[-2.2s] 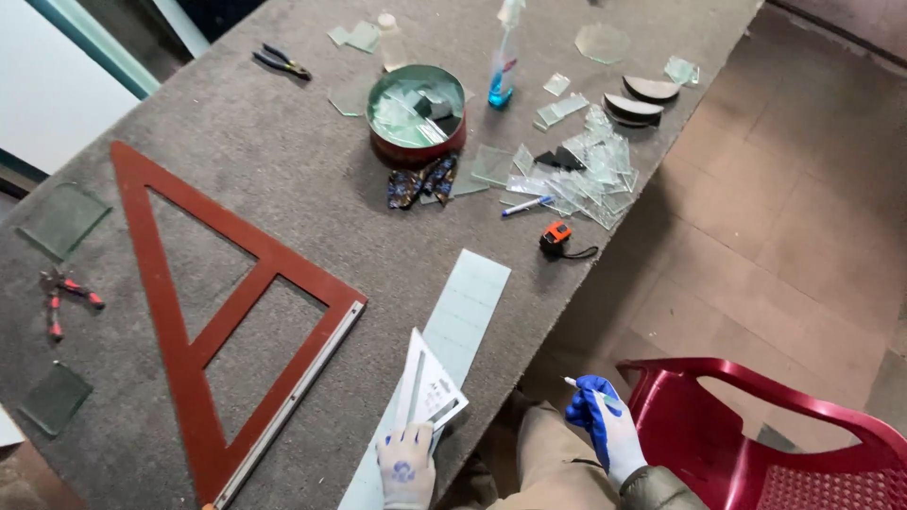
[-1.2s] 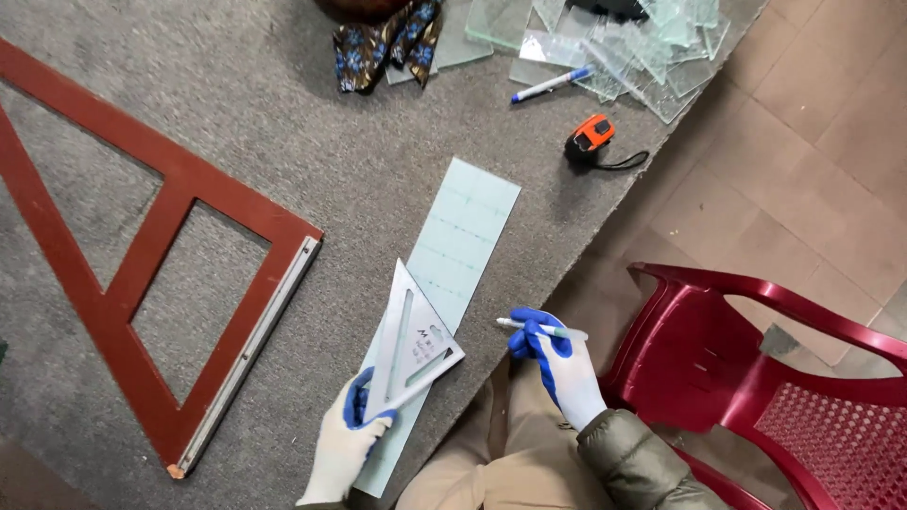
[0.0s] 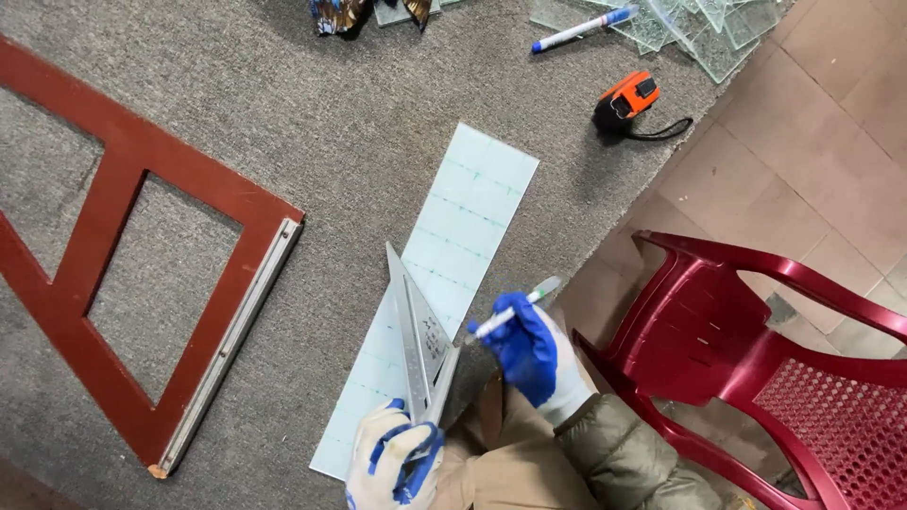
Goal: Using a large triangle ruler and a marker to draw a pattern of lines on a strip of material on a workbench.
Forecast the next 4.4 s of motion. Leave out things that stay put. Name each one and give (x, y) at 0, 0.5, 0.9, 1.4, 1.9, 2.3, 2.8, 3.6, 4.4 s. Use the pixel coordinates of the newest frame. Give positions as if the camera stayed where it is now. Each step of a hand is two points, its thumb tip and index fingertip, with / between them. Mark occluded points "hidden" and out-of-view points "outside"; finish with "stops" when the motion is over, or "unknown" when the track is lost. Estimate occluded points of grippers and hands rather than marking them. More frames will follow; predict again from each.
white marker pen with green band: (513, 310) (497, 339) (503, 334) (510, 323) (520, 290) (510, 296) (479, 311) (469, 346) (479, 369)
left hand: (437, 435)/(429, 435) (459, 404)/(438, 373) (464, 404)/(440, 372) (464, 402)/(440, 371) (462, 402)/(439, 371) (464, 402)/(440, 371) (464, 407)/(440, 373) (462, 406)/(438, 376) (458, 407)/(432, 380)
right hand: (520, 303)/(497, 307) (504, 328)/(489, 341) (510, 326)/(493, 334) (522, 315)/(500, 317) (506, 285)/(490, 279) (496, 290)/(483, 281) (467, 309)/(452, 289) (460, 338)/(447, 321) (472, 364)/(457, 344)

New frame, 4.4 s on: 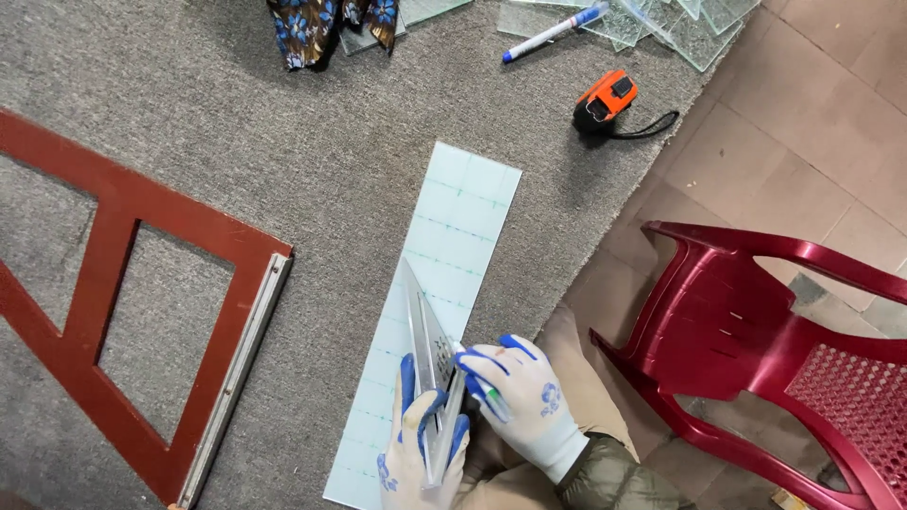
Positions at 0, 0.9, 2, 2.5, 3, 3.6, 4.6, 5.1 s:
small silver triangle ruler: (432, 366) (415, 394) (421, 390) (419, 391) (420, 392) (415, 389) (415, 391) (442, 347)
white marker pen with green band: (482, 382) (464, 374) (480, 365) (466, 376) (454, 376) (455, 396) (486, 405) (517, 361)
left hand: (463, 423)/(436, 397) (440, 458)/(415, 434) (447, 450)/(421, 429) (446, 450)/(421, 429) (446, 451)/(419, 429) (445, 452)/(419, 428) (441, 451)/(418, 431) (472, 409)/(446, 385)
right hand: (474, 378)/(458, 359) (456, 376)/(440, 353) (475, 366)/(460, 340) (460, 377)/(442, 353) (444, 376)/(428, 352) (449, 398)/(432, 376) (480, 408)/(464, 383) (515, 365)/(500, 335)

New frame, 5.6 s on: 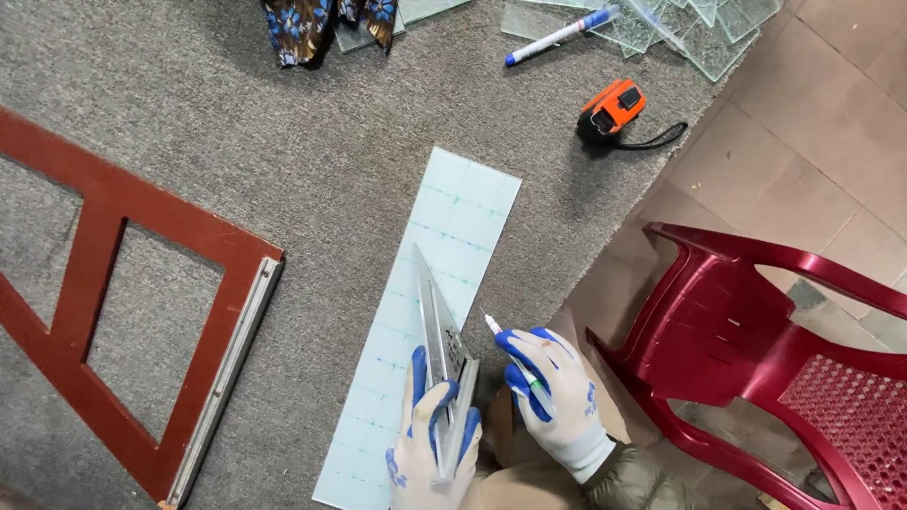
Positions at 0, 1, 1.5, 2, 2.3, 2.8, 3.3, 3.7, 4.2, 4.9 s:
small silver triangle ruler: (445, 353) (448, 351) (449, 351) (449, 350) (450, 350) (449, 351) (446, 352) (444, 352) (424, 380) (406, 417)
white marker pen with green band: (519, 360) (513, 349) (502, 341) (480, 326) (474, 322) (470, 326) (483, 365) (485, 373) (551, 253) (499, 267)
pale blue glass strip: (417, 327) (417, 327) (417, 327) (417, 327) (417, 327) (417, 327) (417, 327) (417, 327) (417, 327) (383, 406)
left hand: (474, 410)/(452, 388) (476, 412)/(450, 384) (478, 411)/(452, 384) (480, 412)/(453, 383) (481, 412)/(454, 384) (479, 413)/(452, 383) (475, 409)/(449, 385) (477, 413)/(448, 386) (458, 435)/(431, 418) (422, 472)/(399, 464)
right hand: (517, 367)/(503, 336) (511, 352)/(495, 322) (499, 345)/(484, 315) (473, 328)/(458, 302) (470, 325)/(451, 292) (465, 329)/(448, 299) (478, 366)/(463, 342) (482, 376)/(467, 348) (537, 282)/(523, 248) (498, 284)/(481, 256)

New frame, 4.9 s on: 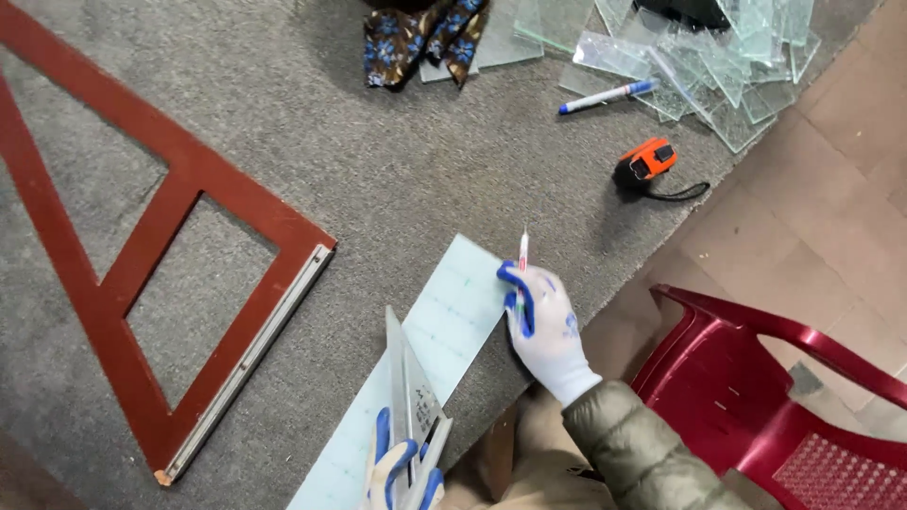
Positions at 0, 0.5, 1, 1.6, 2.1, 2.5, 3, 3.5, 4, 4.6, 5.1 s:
small silver triangle ruler: (417, 407) (447, 386) (448, 385) (450, 382) (451, 385) (449, 385) (448, 387) (445, 385) (445, 386) (467, 366) (468, 368)
white marker pen with green band: (522, 280) (567, 295) (564, 304) (564, 303) (539, 316) (492, 350) (480, 362) (482, 402) (490, 407) (534, 370) (532, 363)
left hand: (424, 461)/(404, 450) (463, 448)/(445, 419) (466, 443)/(445, 415) (468, 441)/(447, 411) (469, 443)/(450, 413) (469, 446)/(449, 414) (467, 449)/(448, 415) (467, 450)/(443, 415) (466, 449)/(444, 415) (489, 430)/(469, 390) (488, 427)/(471, 390)
right hand: (518, 296)/(507, 268) (579, 291)/(554, 280) (582, 283)/(550, 295) (582, 284)/(549, 295) (537, 312)/(521, 308) (482, 352)/(475, 332) (468, 364)/(461, 342) (481, 401)/(467, 384) (485, 407)/(474, 385) (529, 371)/(522, 347) (529, 366)/(521, 343)

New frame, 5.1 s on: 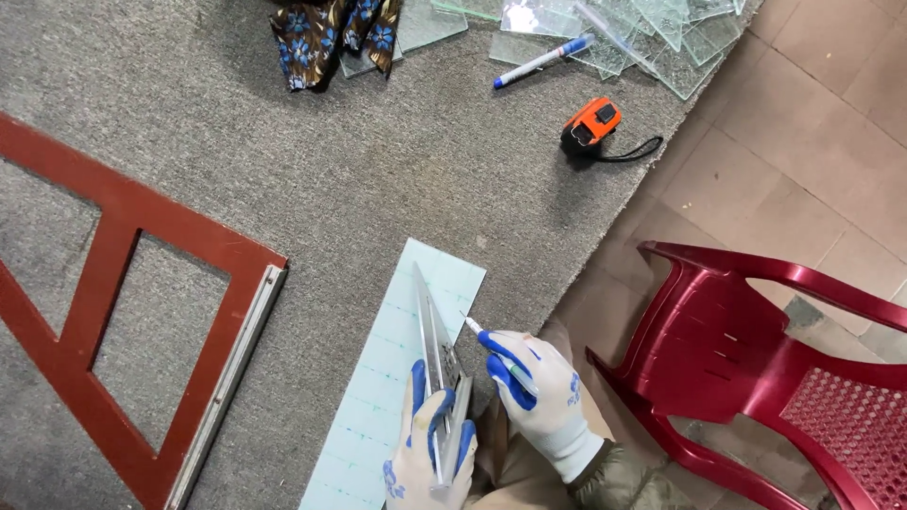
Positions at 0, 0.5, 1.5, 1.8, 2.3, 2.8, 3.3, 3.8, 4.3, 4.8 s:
small silver triangle ruler: (441, 368) (443, 367) (442, 367) (443, 367) (439, 367) (439, 366) (404, 405) outside outside outside
white marker pen with green band: (500, 356) (483, 331) (467, 332) (461, 330) (473, 371) (474, 378) (530, 359) (544, 404) (507, 460) (574, 486)
left hand: (469, 425)/(445, 390) (468, 424)/(444, 391) (469, 423)/(445, 391) (470, 424)/(444, 392) (472, 427)/(443, 393) (470, 426)/(441, 394) (426, 474)/(406, 449) outside outside outside
right hand: (497, 359)/(486, 336) (478, 335)/(465, 312) (460, 334)/(448, 306) (459, 341)/(444, 310) (469, 372)/(456, 351) (473, 380)/(458, 357) (522, 367)/(511, 341) (532, 404)/(524, 386) (499, 463)/(486, 445) (569, 492)/(553, 467)

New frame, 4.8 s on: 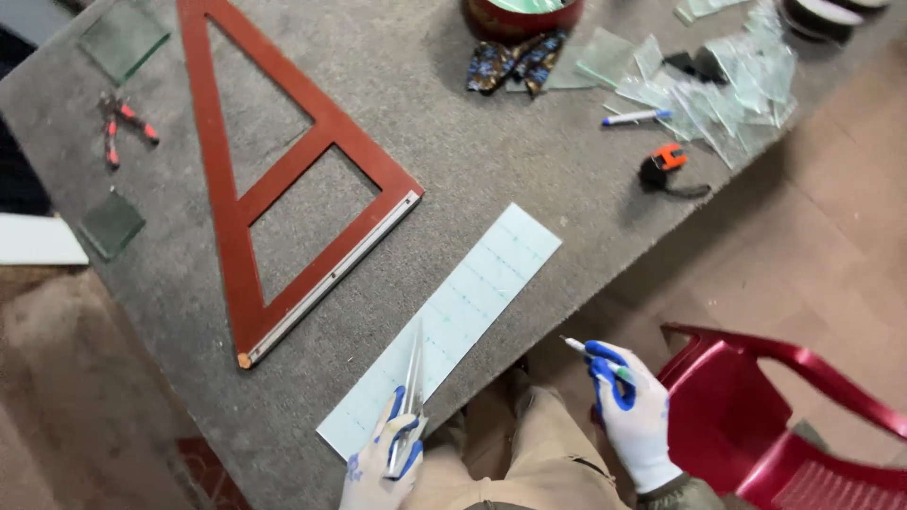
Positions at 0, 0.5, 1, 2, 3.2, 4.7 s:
white marker pen with green band: (602, 361) (568, 459) (533, 445) (520, 434) (470, 392) (438, 412)
right hand: (598, 364)/(589, 348) (566, 460)/(563, 439) (524, 444)/(524, 426) (509, 429)/(507, 414) (464, 389)/(460, 370) (434, 413)/(429, 391)

